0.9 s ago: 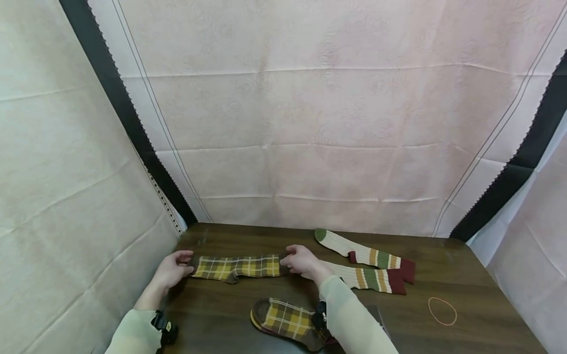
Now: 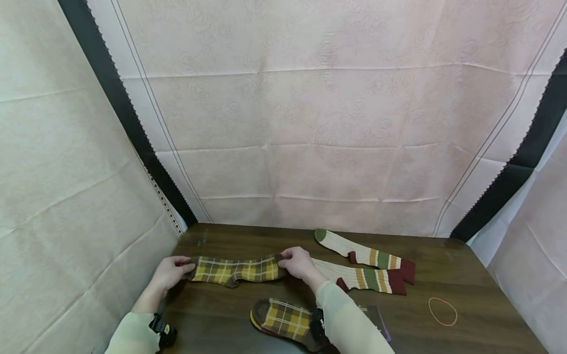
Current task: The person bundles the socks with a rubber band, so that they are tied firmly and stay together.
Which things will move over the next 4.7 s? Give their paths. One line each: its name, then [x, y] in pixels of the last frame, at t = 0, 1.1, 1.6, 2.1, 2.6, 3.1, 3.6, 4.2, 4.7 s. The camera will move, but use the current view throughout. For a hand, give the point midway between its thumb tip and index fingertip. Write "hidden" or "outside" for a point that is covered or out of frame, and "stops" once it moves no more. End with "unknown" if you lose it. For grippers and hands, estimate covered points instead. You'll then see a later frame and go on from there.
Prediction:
yellow plaid sock: [237, 270] [286, 284] [311, 306] [318, 321] stops
left hand: [190, 263] [229, 266] [252, 283] [261, 299] [259, 303] [259, 304] [258, 304] [257, 305] [259, 296]
right hand: [277, 259] [341, 267] [367, 289] [374, 303] [376, 312] [376, 316] [378, 318] [378, 319] [380, 310]

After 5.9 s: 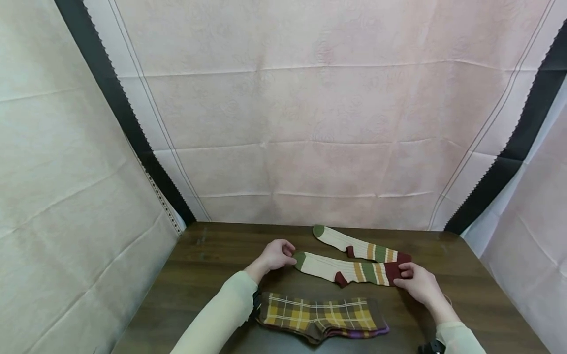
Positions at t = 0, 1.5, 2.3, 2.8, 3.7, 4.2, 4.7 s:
right hand: [396, 274] [396, 277] [396, 276] [396, 277] [396, 276] [394, 273] [391, 263]

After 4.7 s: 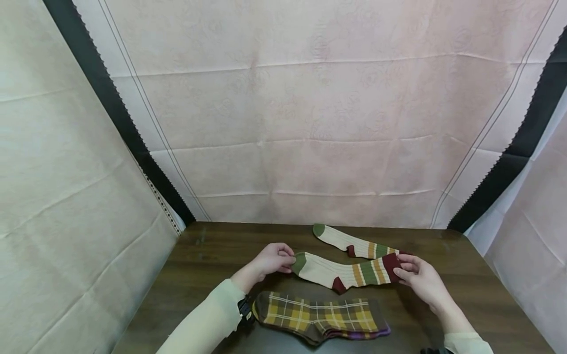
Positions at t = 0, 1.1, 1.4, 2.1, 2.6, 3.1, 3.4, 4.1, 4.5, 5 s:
cream striped sock with green toe: [346, 275] [323, 293] [320, 296] [321, 303] [323, 315] stops
left hand: [293, 258] [262, 267] [258, 272] [256, 282] [258, 298] [257, 300] [257, 300] [255, 298] [254, 289] [271, 262]
right hand: [392, 263] [379, 282] [377, 286] [381, 295] [379, 305] [380, 311] [381, 311] [384, 308] [385, 300] [371, 255]

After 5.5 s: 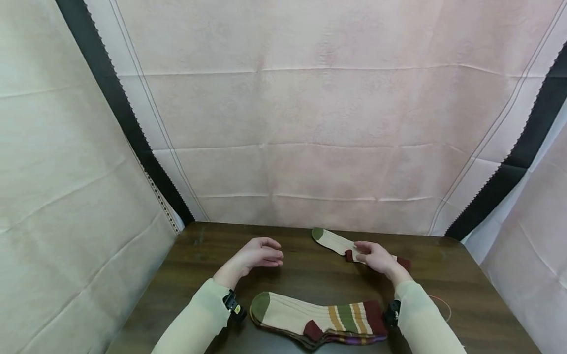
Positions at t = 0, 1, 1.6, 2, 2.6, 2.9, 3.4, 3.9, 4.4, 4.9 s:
cream striped sock with green toe: [353, 249] [344, 270] [340, 276] [340, 274] [336, 272] [336, 272] [336, 273] [336, 271] [331, 267] [325, 297]
left hand: [278, 251] [285, 254] [291, 261] [289, 264] [287, 262] [288, 263] [288, 261] [288, 258] [276, 251] [267, 273]
right hand: [353, 250] [340, 273] [336, 278] [348, 261] [379, 259] [379, 264] [381, 264] [382, 261] [385, 261] [383, 286]

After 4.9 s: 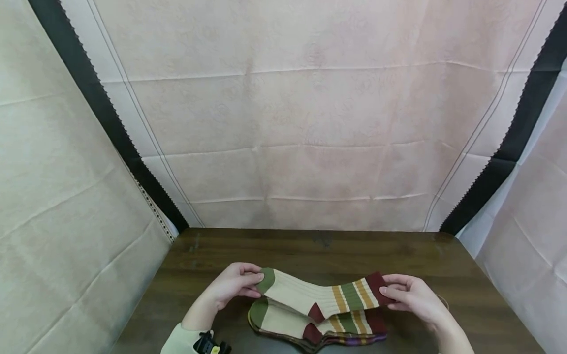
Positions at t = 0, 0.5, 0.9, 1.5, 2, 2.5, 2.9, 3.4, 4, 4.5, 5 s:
cream striped sock with green toe: [322, 299] [319, 319] [319, 320] [318, 320] [317, 319] [310, 296] stops
stack of yellow and purple plaid socks: [319, 344] [319, 344] [319, 344] [319, 344] [318, 341] [312, 315] [311, 314] [325, 314] [342, 313] [296, 311] [295, 312]
left hand: [263, 276] [259, 295] [256, 302] [254, 305] [257, 305] [252, 285] [259, 266] [354, 307] [345, 309] [343, 303] [343, 301]
right hand: [379, 285] [375, 304] [374, 312] [372, 310] [367, 312] [357, 289] [364, 284] [421, 304] [427, 313] [427, 315] [423, 311]

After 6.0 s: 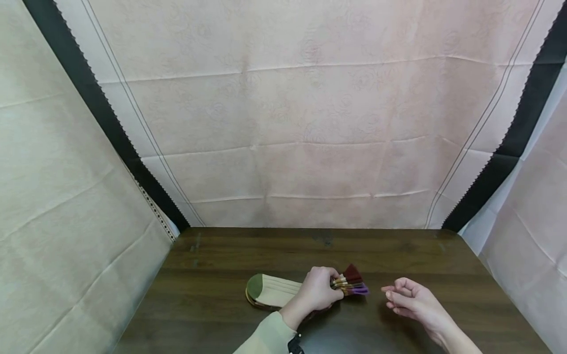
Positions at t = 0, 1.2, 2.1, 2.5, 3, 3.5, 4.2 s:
orange rubber band: hidden [357, 285] [343, 287] [339, 289] [331, 276] [335, 285] [332, 279]
left hand: [339, 287] [341, 292] [340, 296] [339, 295] [322, 267] [327, 274] [321, 269]
right hand: [390, 293] [351, 280] [339, 286] [337, 288] [341, 282] [337, 286] [340, 296]

